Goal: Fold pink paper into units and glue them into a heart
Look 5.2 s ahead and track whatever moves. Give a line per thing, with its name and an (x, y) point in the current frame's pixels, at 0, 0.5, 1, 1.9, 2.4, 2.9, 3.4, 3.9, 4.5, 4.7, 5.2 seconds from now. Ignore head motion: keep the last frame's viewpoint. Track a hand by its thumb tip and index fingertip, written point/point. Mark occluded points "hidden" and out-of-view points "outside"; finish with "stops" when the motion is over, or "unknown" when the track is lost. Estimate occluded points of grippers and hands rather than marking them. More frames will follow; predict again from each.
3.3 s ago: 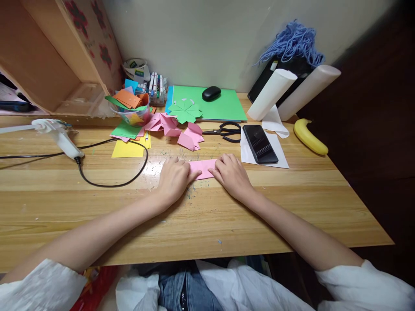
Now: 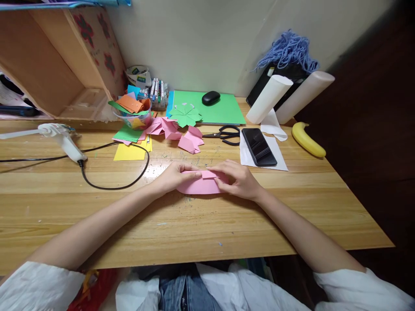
folded pink paper sheet: (202, 183) (200, 184) (201, 187) (203, 190) (203, 184) (202, 186) (204, 188) (206, 185) (208, 171) (213, 171) (218, 174)
left hand: (203, 174)/(205, 176) (203, 174)/(205, 176) (204, 177)/(206, 178) (208, 179)/(206, 184) (207, 175)/(205, 176) (205, 172)/(205, 175) (207, 177)/(207, 178) (207, 173)/(207, 174) (198, 162)/(201, 160) (204, 166)/(204, 165) (213, 173)/(208, 177)
right hand: (218, 181)/(208, 171) (218, 177)/(209, 170) (215, 176)/(209, 176) (208, 176)/(209, 179) (208, 176)/(210, 177) (210, 176)/(212, 180) (212, 173)/(211, 178) (209, 177)/(208, 173) (208, 172)/(207, 161) (208, 170)/(209, 160) (210, 169)/(210, 164)

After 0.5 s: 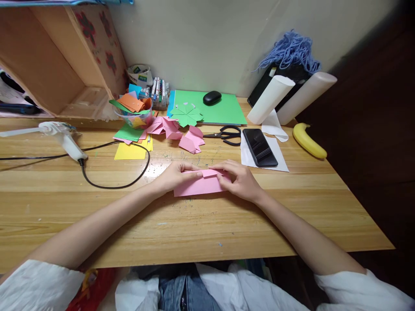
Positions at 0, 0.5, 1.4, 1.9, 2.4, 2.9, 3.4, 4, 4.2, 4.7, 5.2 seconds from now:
folded pink paper sheet: (201, 184) (201, 186) (203, 190) (203, 184) (203, 186) (204, 188) (206, 185) (208, 171) (214, 171) (218, 174) (217, 174)
left hand: (203, 174)/(205, 176) (205, 177)/(207, 178) (208, 179)/(206, 184) (207, 175)/(205, 176) (206, 172)/(205, 175) (207, 177)/(207, 178) (208, 173)/(207, 174) (199, 162)/(202, 160) (205, 166)/(205, 165) (214, 173)/(209, 177) (211, 174)/(211, 176)
right hand: (219, 177)/(209, 170) (216, 176)/(209, 176) (209, 176)/(210, 179) (208, 176)/(211, 177) (210, 176)/(213, 180) (213, 173)/(212, 178) (210, 177)/(209, 173) (209, 172)/(208, 161) (209, 170)/(210, 160) (211, 169)/(211, 164) (216, 165)/(212, 162)

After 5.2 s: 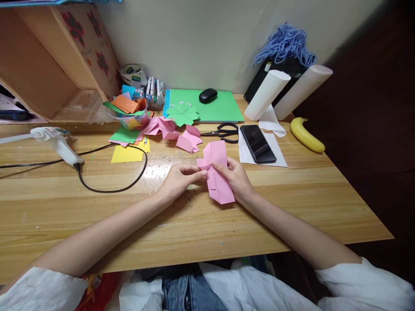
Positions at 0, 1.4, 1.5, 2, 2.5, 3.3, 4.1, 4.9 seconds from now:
folded pink paper sheet: (216, 173) (215, 174) (215, 174) (217, 175) (216, 176) (216, 178) (210, 179) (211, 182)
left hand: (209, 173)/(210, 175) (207, 170)/(208, 175) (207, 170)/(209, 176) (206, 169)/(209, 177) (208, 172)/(209, 179) (208, 176)/(205, 181) (205, 174)/(202, 179) (198, 175)/(207, 174)
right hand: (214, 164)/(210, 161) (208, 169)/(207, 170) (208, 169)/(207, 169) (208, 169)/(210, 169) (208, 171)/(210, 158) (209, 172)/(210, 158) (219, 165)/(228, 137) (214, 174)/(213, 170)

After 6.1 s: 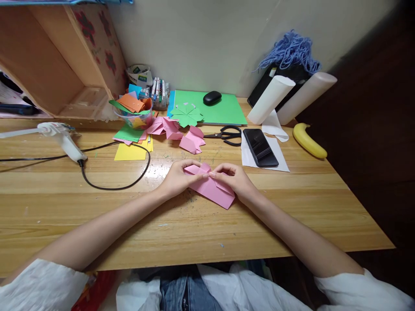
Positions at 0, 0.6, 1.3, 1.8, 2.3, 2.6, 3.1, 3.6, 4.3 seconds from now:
folded pink paper sheet: (210, 186) (206, 185) (201, 184) (201, 185) (205, 173) (205, 189) (203, 189) (202, 194) (203, 194)
left hand: (209, 175)/(205, 171) (204, 174)/(200, 161) (209, 175)/(201, 166) (205, 174)/(202, 167) (195, 160)/(194, 154) (211, 178)/(205, 176) (209, 177)/(201, 180) (210, 180)/(203, 185) (211, 180)/(205, 185)
right hand: (210, 174)/(212, 177) (211, 173)/(211, 177) (210, 177)/(211, 178) (211, 174)/(210, 180) (218, 168)/(216, 165) (212, 179)/(209, 178) (216, 174)/(211, 180) (214, 182)/(210, 184) (217, 179)/(214, 185)

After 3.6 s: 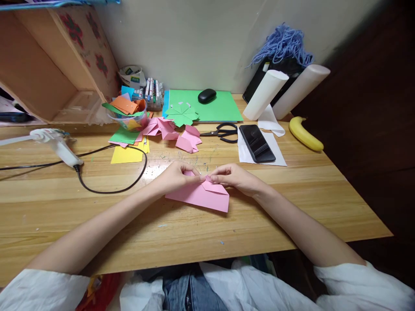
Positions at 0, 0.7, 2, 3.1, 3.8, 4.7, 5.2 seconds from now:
folded pink paper sheet: (200, 193) (200, 193) (203, 198) (200, 197) (201, 188) (206, 179) (209, 188)
left hand: (207, 179)/(201, 183) (207, 179)/(202, 184) (207, 182)/(204, 187) (207, 184)/(203, 187) (205, 173)/(203, 177) (202, 174)/(198, 162) (207, 176)/(206, 175)
right hand: (211, 180)/(207, 182) (213, 177)/(211, 183) (212, 186)/(212, 186) (208, 182)/(210, 185) (208, 176)/(209, 177) (215, 164)/(213, 165) (209, 179)/(209, 179)

